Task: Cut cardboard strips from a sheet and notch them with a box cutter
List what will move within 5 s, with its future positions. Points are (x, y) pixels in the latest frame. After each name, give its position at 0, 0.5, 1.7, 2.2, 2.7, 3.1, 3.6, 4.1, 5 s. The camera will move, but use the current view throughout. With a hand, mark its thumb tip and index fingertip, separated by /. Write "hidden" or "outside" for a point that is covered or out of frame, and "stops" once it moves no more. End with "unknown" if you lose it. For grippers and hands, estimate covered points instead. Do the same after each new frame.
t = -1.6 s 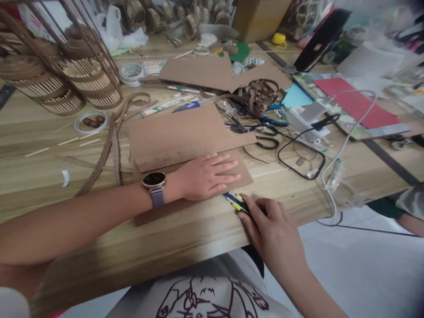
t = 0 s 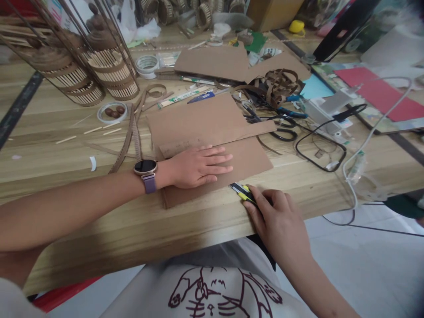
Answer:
yellow and black box cutter: (247, 195) (233, 206) (194, 213) (187, 215) (189, 212) (189, 210) (185, 217) (186, 218) (196, 226)
right hand: (248, 205)/(249, 189) (233, 211)/(235, 194) (205, 218)/(205, 200) (199, 216)/(199, 200) (199, 214)/(198, 197) (200, 215)/(199, 198) (194, 217)/(196, 207) (197, 218)/(197, 207) (203, 227)/(201, 211)

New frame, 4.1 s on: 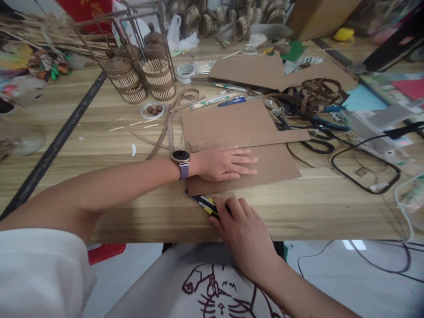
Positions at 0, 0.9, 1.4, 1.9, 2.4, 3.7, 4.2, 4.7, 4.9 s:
yellow and black box cutter: (210, 208) (220, 216) (254, 225) (289, 222) (289, 222) (289, 222) (289, 222) (289, 222) (266, 217)
long narrow cardboard strip: hidden hidden hidden hidden (236, 182) (275, 168) (242, 135) (230, 117) (229, 114)
large rectangular cardboard sheet: (250, 163) (250, 163) (250, 163) (240, 165) (242, 152) (228, 143) stops
left hand: (238, 177)/(256, 175) (239, 179)/(256, 176) (240, 182)/(254, 171) (202, 191)/(202, 163) (193, 165)/(192, 152) (216, 191)/(214, 202) (234, 171)/(229, 173) (233, 146)/(234, 152) (234, 146)/(236, 147)
right hand: (216, 214)/(217, 203) (222, 223)/(221, 208) (252, 228)/(243, 210) (292, 178)/(288, 159) (288, 173)/(293, 146) (349, 139)/(353, 141) (363, 181)/(362, 168) unknown

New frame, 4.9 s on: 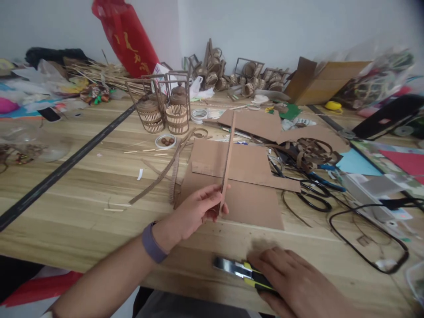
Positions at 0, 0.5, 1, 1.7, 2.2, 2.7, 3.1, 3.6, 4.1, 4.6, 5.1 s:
yellow and black box cutter: (255, 276) (245, 194) stops
long narrow cardboard strip: (228, 163) (224, 148) (211, 157) (212, 169) (203, 157) (211, 162) (213, 159) (218, 165) (226, 170) (230, 174) (242, 176)
left hand: (229, 192)/(232, 190) (237, 187)/(236, 189) (233, 186)/(229, 190) (235, 192)/(226, 193) (233, 194)/(224, 194) (235, 195)/(226, 195) (236, 195)/(226, 195) (238, 197)/(228, 197) (240, 199)/(235, 199) (237, 215)/(230, 217) (227, 212)/(228, 220)
right hand: (261, 279)/(244, 259) (245, 198)/(243, 188) (233, 207)/(229, 205) (236, 207)/(231, 207) (236, 208)/(234, 211) (236, 208)/(234, 214) (235, 209)/(234, 216) (234, 211)/(232, 216) (236, 211)/(235, 219) (238, 210)/(239, 215) (237, 212)/(237, 219)

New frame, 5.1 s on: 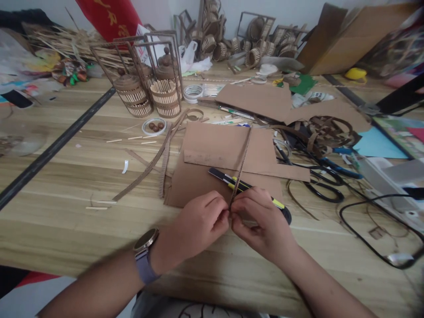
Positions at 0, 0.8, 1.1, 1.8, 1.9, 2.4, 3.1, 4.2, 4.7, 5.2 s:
long narrow cardboard strip: (241, 168) (252, 174) (253, 172) (255, 170) (253, 169) (228, 165) (214, 165) (231, 168) (236, 165) (232, 167)
left hand: (223, 209)/(224, 218) (224, 206)/(224, 214) (225, 208)/(224, 216) (227, 213)/(226, 223) (228, 214)/(226, 225) (229, 210)/(230, 219) (231, 212)/(228, 218) (232, 212)/(229, 215) (225, 210)/(227, 218) (222, 208)/(228, 215)
right hand: (234, 210)/(234, 219) (245, 215)/(250, 229) (242, 203)/(235, 199) (243, 206)/(226, 204) (244, 207)/(228, 205) (241, 211)/(234, 207) (237, 208)/(231, 208) (238, 209)/(236, 217) (236, 208)/(232, 217) (239, 206)/(236, 211)

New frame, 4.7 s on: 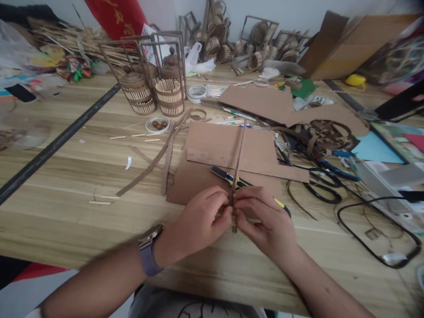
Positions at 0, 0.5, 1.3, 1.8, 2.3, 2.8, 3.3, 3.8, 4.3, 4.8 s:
left hand: (227, 207)/(229, 215) (224, 205)/(230, 212) (226, 207)/(224, 211) (222, 210)/(220, 216) (223, 214)/(220, 218) (222, 210)/(218, 215) (223, 214)/(219, 217) (220, 199)/(227, 206) (232, 200)/(232, 210) (231, 204)/(226, 219)
right hand: (238, 205)/(234, 213) (241, 203)/(238, 208) (234, 204)/(230, 210) (232, 206)/(228, 212) (232, 204)/(232, 212) (231, 208)/(228, 213) (230, 208)/(229, 215) (240, 203)/(238, 209) (234, 206)/(227, 203) (239, 203)/(236, 207)

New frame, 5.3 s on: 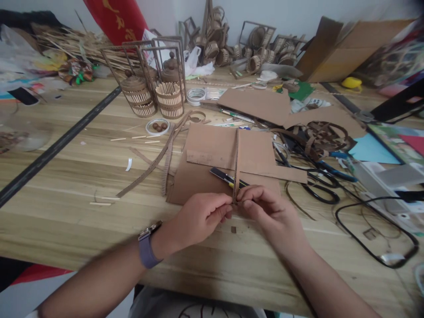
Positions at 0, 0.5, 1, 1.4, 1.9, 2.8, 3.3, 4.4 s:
yellow and black box cutter: (240, 185) (240, 185) (240, 185) (240, 185) (240, 185) (240, 185) (240, 185) (256, 185)
long narrow cardboard strip: (238, 165) (238, 164) (243, 164) (244, 163) (242, 166) (242, 162) (247, 158) (216, 139)
left hand: (230, 205)/(225, 221) (233, 201)/(233, 213) (231, 204)/(232, 216) (240, 199)/(235, 211) (236, 204)/(235, 215) (234, 201)/(229, 216) (232, 203)/(227, 216) (214, 176)/(216, 185)
right hand: (242, 200)/(242, 206) (237, 202)/(233, 205) (245, 198)/(242, 203) (235, 203)/(232, 203) (244, 201)/(240, 204) (229, 210)/(230, 200) (231, 209)/(233, 203) (252, 190)/(249, 176)

